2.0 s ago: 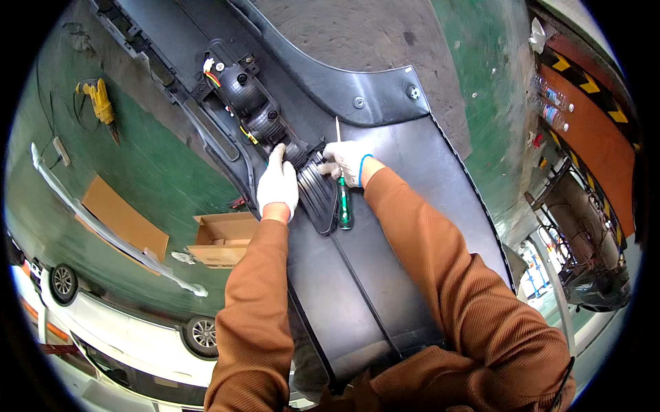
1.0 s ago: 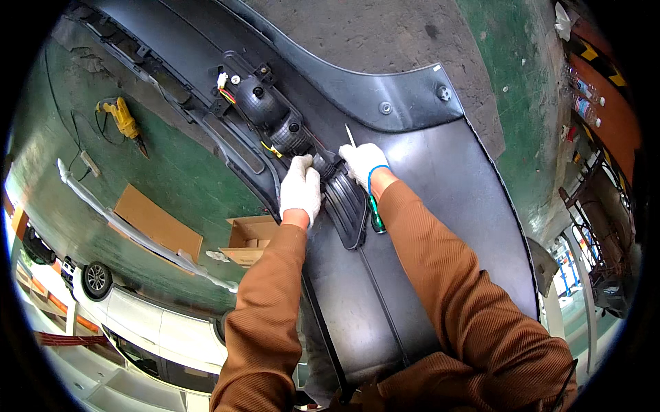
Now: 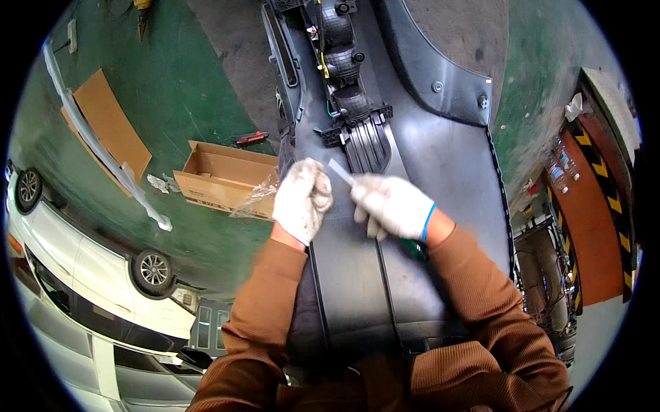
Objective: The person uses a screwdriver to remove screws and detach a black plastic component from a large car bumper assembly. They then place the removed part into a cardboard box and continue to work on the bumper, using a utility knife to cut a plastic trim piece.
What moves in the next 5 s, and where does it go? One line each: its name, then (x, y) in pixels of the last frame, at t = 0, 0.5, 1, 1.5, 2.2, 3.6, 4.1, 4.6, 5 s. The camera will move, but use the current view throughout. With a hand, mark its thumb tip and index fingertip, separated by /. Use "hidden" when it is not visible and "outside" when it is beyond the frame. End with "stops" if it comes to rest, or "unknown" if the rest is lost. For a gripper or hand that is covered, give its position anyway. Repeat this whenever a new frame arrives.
green-handled screwdriver: (384, 214) (392, 243) (382, 243) (360, 211) (362, 191) (353, 186) (357, 183) (356, 186) (350, 189)
small metal screw: hidden (332, 185) (337, 172) (330, 143) hidden (322, 142) (327, 143) (337, 145) (335, 144)
left hand: (308, 163)/(316, 168) (327, 171)/(334, 180) (333, 156)/(339, 168) (324, 143)/(331, 144) (334, 138)/(350, 151) (317, 174)/(309, 174) (315, 176)/(306, 175) (315, 176)/(302, 172) (313, 174)/(299, 169)
right hand: (358, 190)/(349, 185) (364, 221)/(354, 219) (356, 208)/(349, 217) (334, 174)/(329, 186) (334, 158)/(331, 170) (361, 211)/(364, 184) (360, 208)/(362, 187) (355, 218)/(365, 190) (353, 221)/(361, 190)

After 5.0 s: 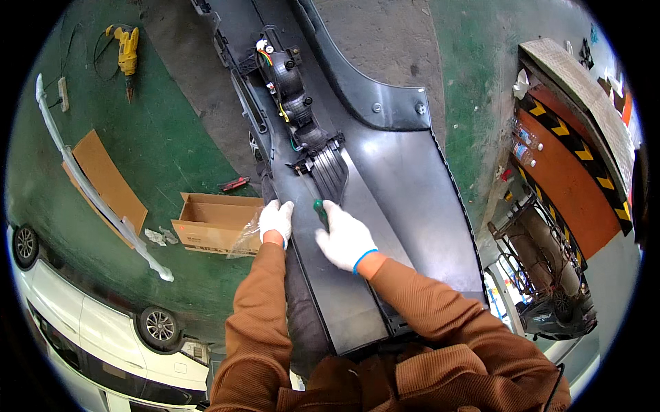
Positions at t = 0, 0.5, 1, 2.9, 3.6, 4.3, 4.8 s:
large dark car bumper: (353, 139) (351, 139) (348, 138) (355, 132) (371, 134) (368, 129) (363, 141)
green-handled screwdriver: (319, 205) (323, 201) (318, 208) (404, 273) (481, 239) (505, 272) (466, 311)
black plastic lamp housing: (300, 118) (300, 118) (300, 118) (294, 118) (286, 119) (298, 118) (301, 113)
left hand: (290, 202)/(279, 202) (289, 204)/(274, 202) (285, 204)/(271, 202) (303, 191)/(308, 191) (294, 182)/(298, 185) (308, 178)/(309, 184) (302, 164)/(299, 162)
right hand: (326, 229)/(328, 204) (324, 227)/(329, 203) (316, 227)/(326, 204) (411, 301)/(416, 293) (475, 259)/(481, 252) (485, 277)/(485, 268) (458, 314)/(470, 310)

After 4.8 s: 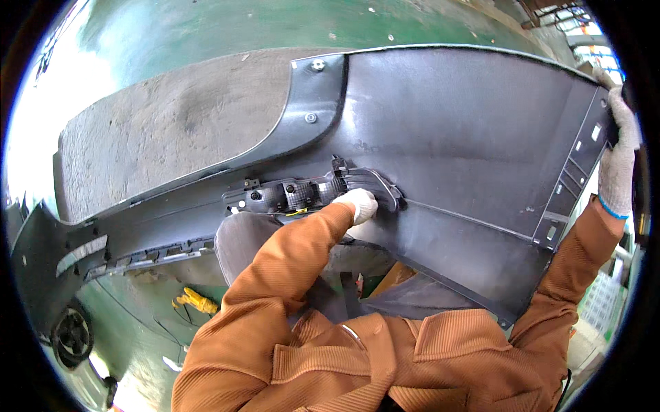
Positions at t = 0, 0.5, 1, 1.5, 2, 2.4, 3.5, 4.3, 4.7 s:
large dark car bumper: (325, 154) (345, 146) (326, 163) (314, 169) (314, 169) (314, 169) (314, 169) (345, 150) (355, 149)
green-handled screwdriver: (608, 88) (608, 123) (592, 99) (383, 177) (382, 176) (386, 171) (419, 266) hidden hidden
left hand: (370, 213)/(369, 214) (328, 154)/(340, 150) (289, 129)/(317, 125) (286, 139)/(301, 130) (285, 135)/(297, 131) (292, 139)/(305, 133) (369, 200)/(384, 200) (376, 66)/(371, 40) (375, 78)/(380, 56)
right hand: (610, 104)/(608, 80) (608, 136)/(610, 116) (577, 132)/(585, 108) (429, 206)/(405, 168) (428, 206)/(405, 169) (429, 202)/(408, 165) (374, 224)/(364, 217) (336, 216)/(331, 203) (308, 183)/(307, 169)

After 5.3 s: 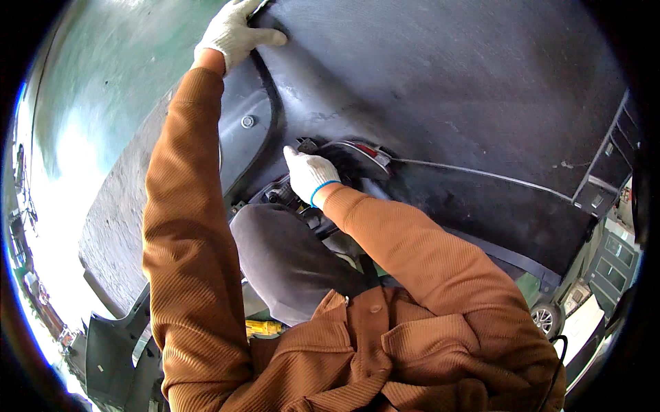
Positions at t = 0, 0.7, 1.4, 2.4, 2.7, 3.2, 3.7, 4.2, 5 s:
large dark car bumper: (291, 130) (276, 132) (276, 131) (283, 130) (290, 126) (295, 123) (287, 129) (291, 136) (283, 146)
green-handled screwdriver: hidden (336, 209) (317, 195) (342, 185) (340, 181) (332, 169) (366, 172) (369, 121) (354, 128)
left hand: (279, 38)/(265, 16) (287, 33)/(271, 3) (290, 32)/(274, 1) (297, 28)/outside (296, 28)/outside (298, 26)/outside (296, 28)/outside (291, 31)/outside (287, 173)/(281, 173)
right hand: (296, 164)/(293, 153) (306, 161)/(304, 165) (294, 172)/(301, 169) (315, 153)/(311, 161) (313, 152)/(312, 158) (319, 164)/(320, 164) (343, 169)/(343, 145) (345, 133)/(349, 132) (331, 142)/(336, 140)

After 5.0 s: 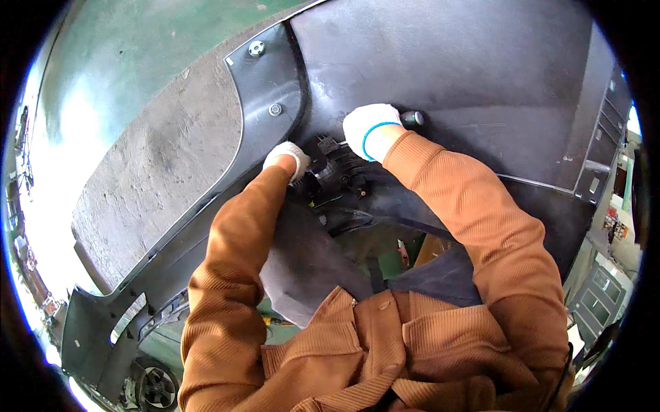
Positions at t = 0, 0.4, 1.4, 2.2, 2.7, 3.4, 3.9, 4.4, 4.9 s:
large dark car bumper: (311, 130) (311, 130) (311, 130) (311, 130) (311, 130) (311, 130) (311, 130) (327, 125) (321, 124)
green-handled screwdriver: (379, 128) (390, 123) (365, 192) (389, 278) (399, 278) (411, 270) (410, 273) (399, 258) (365, 215)
small metal screw: hidden hidden (268, 169) (319, 219) (338, 220) (344, 199) (350, 201) (358, 189) (329, 155)
left hand: (305, 165)/(298, 165) (309, 164)/(304, 165) (258, 184)/(263, 172) (313, 221)/(315, 215) (336, 213)/(333, 219) (191, 130)/(192, 129) (148, 125)/(172, 130) (402, 18)/outside outside
right hand: (358, 137)/(361, 137) (371, 130)/(373, 130) (359, 197)/(347, 180) (372, 274)/(354, 241) (360, 249)/(341, 208) (373, 235)/(355, 198) (379, 242)/(362, 202) (374, 220)/(363, 190) (339, 189)/(334, 188)

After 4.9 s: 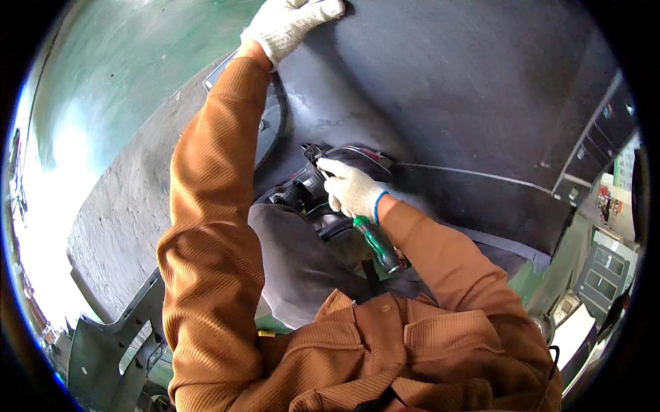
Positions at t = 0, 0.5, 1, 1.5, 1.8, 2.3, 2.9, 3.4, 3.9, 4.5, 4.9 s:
large dark car bumper: (304, 134) (296, 134) (293, 134) (289, 136) (307, 132) (313, 134) (315, 131) (315, 133) (316, 141) (318, 141) (323, 139)
green-handled screwdriver: (355, 214) (356, 202) (338, 201) (315, 193) (336, 175) (333, 186) (331, 185) (324, 179) (317, 184) (336, 173) (324, 188)
left hand: (336, 11)/(325, 6) (343, 20)/(339, 14) (353, 20)/(341, 15) (334, 21)/(319, 12) (368, 17)/(345, 12) (371, 16)/(336, 2) (367, 14)/(338, 4) (366, 14)/outside (364, 10)/(337, 1) (368, 9)/(340, 1) (373, 13)/(343, 8)
right hand: (327, 192)/(322, 192) (326, 170)/(315, 159) (315, 166)/(309, 152) (300, 171)/(306, 177) (315, 150)/(325, 161) (309, 164)/(309, 172) (309, 181)/(317, 179) (314, 164)/(316, 168) (329, 209)/(328, 196) (340, 184)/(349, 169) (337, 208)/(342, 200)

